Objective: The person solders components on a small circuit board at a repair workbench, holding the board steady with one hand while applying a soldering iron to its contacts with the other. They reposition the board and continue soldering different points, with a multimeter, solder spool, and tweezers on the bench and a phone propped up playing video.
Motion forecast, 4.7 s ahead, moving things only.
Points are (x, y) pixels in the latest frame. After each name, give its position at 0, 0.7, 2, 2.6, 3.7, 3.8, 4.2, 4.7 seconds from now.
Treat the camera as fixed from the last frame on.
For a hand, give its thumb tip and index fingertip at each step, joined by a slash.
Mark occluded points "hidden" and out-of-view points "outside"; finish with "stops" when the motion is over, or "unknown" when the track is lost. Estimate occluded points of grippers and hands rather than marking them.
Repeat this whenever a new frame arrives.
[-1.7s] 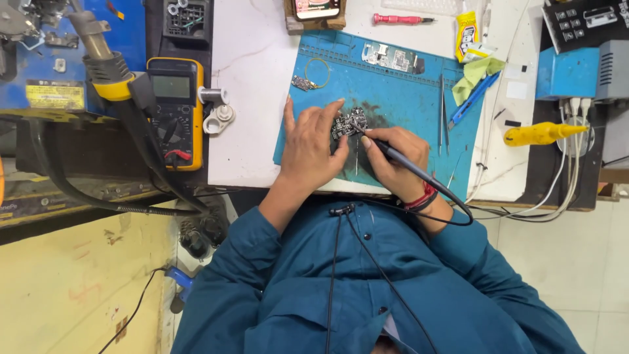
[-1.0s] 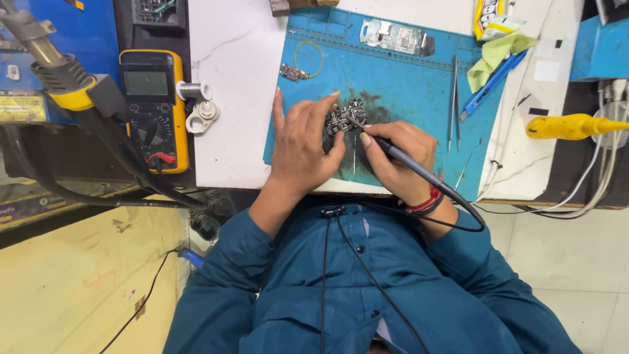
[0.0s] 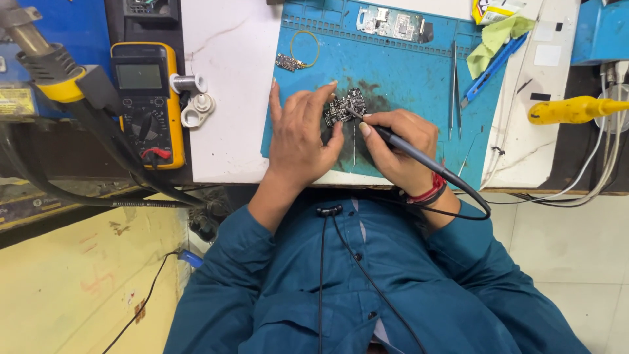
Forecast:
small black circuit board: (345, 106) (342, 245) outside outside outside outside outside outside
grey corded soldering iron: (401, 145) (407, 283) outside outside outside outside outside outside
left hand: (340, 125)/(332, 81) (336, 248)/(330, 224) outside outside outside outside outside outside
right hand: (365, 124)/(370, 117) (365, 265)/(367, 257) outside outside outside outside outside outside

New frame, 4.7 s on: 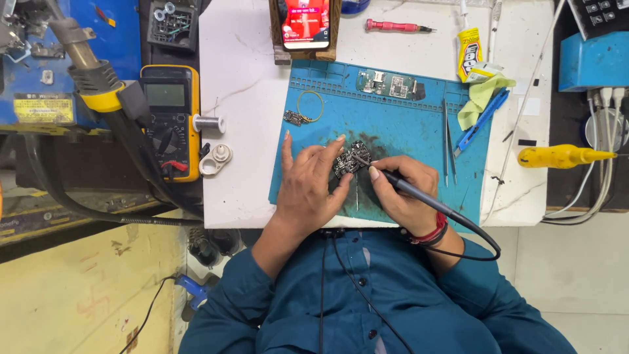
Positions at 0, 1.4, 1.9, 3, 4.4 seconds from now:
small black circuit board: (351, 159) (396, 242) (409, 273) (406, 269) (401, 259)
grey corded soldering iron: (404, 186) (468, 288) (485, 328) (477, 321) (468, 310)
left hand: (349, 178)/(340, 135) (397, 271)/(394, 233) (410, 309)/(408, 273) (406, 303)/(405, 268) (401, 291)/(408, 261)
right hand: (373, 169)/(376, 164) (430, 270)/(431, 259) (448, 312)/(447, 298) (442, 305)/(442, 293) (431, 298)/(431, 287)

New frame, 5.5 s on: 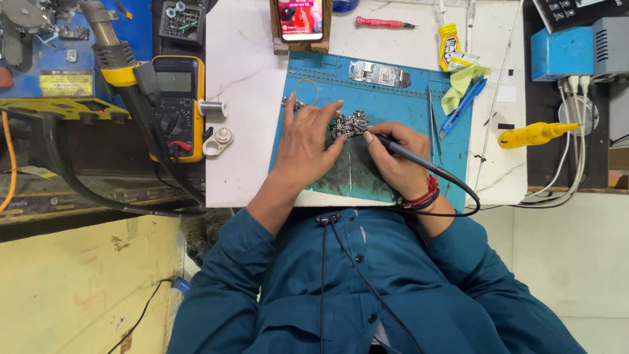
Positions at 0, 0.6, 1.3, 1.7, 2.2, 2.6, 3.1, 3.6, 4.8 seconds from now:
right hand: (369, 135)/(371, 128) (365, 131)/(368, 123) (367, 132)/(369, 124) (367, 132)/(369, 124) (364, 131)/(371, 121) (359, 131)/(366, 122) stops

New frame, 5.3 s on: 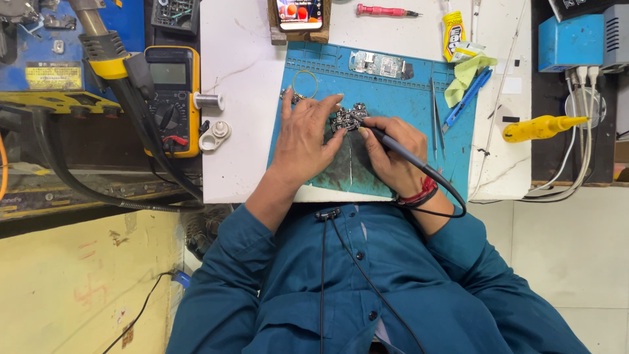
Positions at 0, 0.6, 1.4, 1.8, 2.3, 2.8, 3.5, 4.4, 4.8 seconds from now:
left hand: (343, 132)/(340, 96) (344, 131)/(340, 94) (346, 144)/(344, 88) stops

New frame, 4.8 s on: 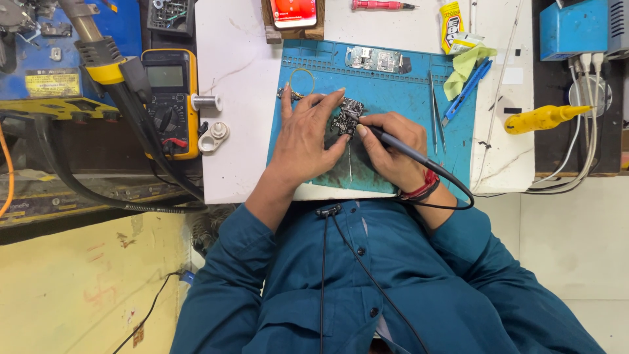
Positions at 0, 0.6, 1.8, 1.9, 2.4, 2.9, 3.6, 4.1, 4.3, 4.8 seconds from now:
small black circuit board: (348, 117) (346, 120) (340, 112) (340, 111) (340, 109) (340, 106) (344, 105) stops
grey corded soldering iron: (395, 143) (393, 145) (384, 138) (384, 138) (385, 135) (386, 132) (391, 133) (401, 127) (401, 127) (395, 127)
left hand: (345, 141)/(341, 90) (344, 142)/(338, 92) (338, 136)/(333, 85) (339, 135)/(333, 84) (338, 133)/(333, 81) (338, 130)/(333, 79) (340, 129)/(336, 77) (350, 130)/(338, 78) (340, 122)/(339, 77) (339, 121)/(338, 77)
right hand: (361, 128)/(363, 119) (360, 130)/(362, 121) (352, 122)/(355, 113) (351, 123)/(354, 114) (353, 120)/(356, 112) (353, 116)/(356, 109) (358, 116)/(360, 108) (371, 110)/(377, 106) (370, 110)/(375, 107) (365, 109)/(371, 104)

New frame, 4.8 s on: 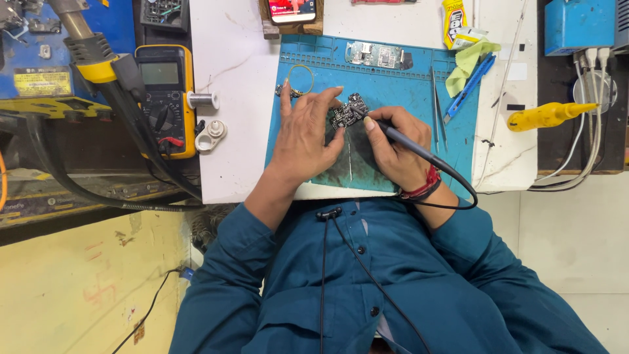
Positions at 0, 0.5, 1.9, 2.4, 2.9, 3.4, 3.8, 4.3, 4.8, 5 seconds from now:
grey corded soldering iron: (399, 138) (399, 135) (399, 136) (399, 138) (398, 135) (398, 134) (398, 134) (401, 135) (403, 146) (409, 147)
left hand: (341, 131)/(339, 88) (341, 128)/(340, 85) (342, 129)/(340, 88) (342, 129)/(340, 88) (342, 127)/(340, 86) (341, 127)/(341, 86) (341, 126)/(340, 86) (345, 123)/(345, 90) outside outside

